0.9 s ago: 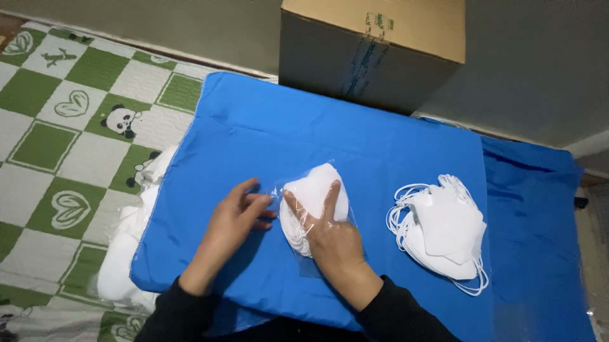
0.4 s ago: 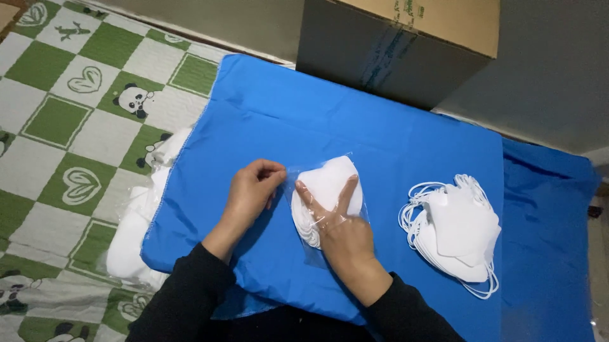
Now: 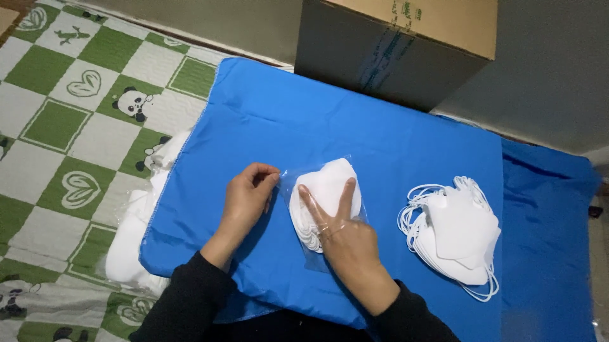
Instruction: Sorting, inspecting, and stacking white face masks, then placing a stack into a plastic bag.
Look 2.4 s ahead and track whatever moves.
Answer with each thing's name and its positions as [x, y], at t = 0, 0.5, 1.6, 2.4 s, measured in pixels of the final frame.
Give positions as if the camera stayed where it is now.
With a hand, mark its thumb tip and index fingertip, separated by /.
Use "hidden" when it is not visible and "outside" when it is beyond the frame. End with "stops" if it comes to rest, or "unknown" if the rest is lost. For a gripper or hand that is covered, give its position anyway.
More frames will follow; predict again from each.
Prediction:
left hand: [276, 176]/[278, 176] [325, 252]/[315, 206] [309, 234]/[308, 199] [303, 236]/[300, 221]
right hand: [325, 224]/[305, 184] [328, 232]/[332, 202] [338, 236]/[333, 205] [337, 246]/[330, 219]

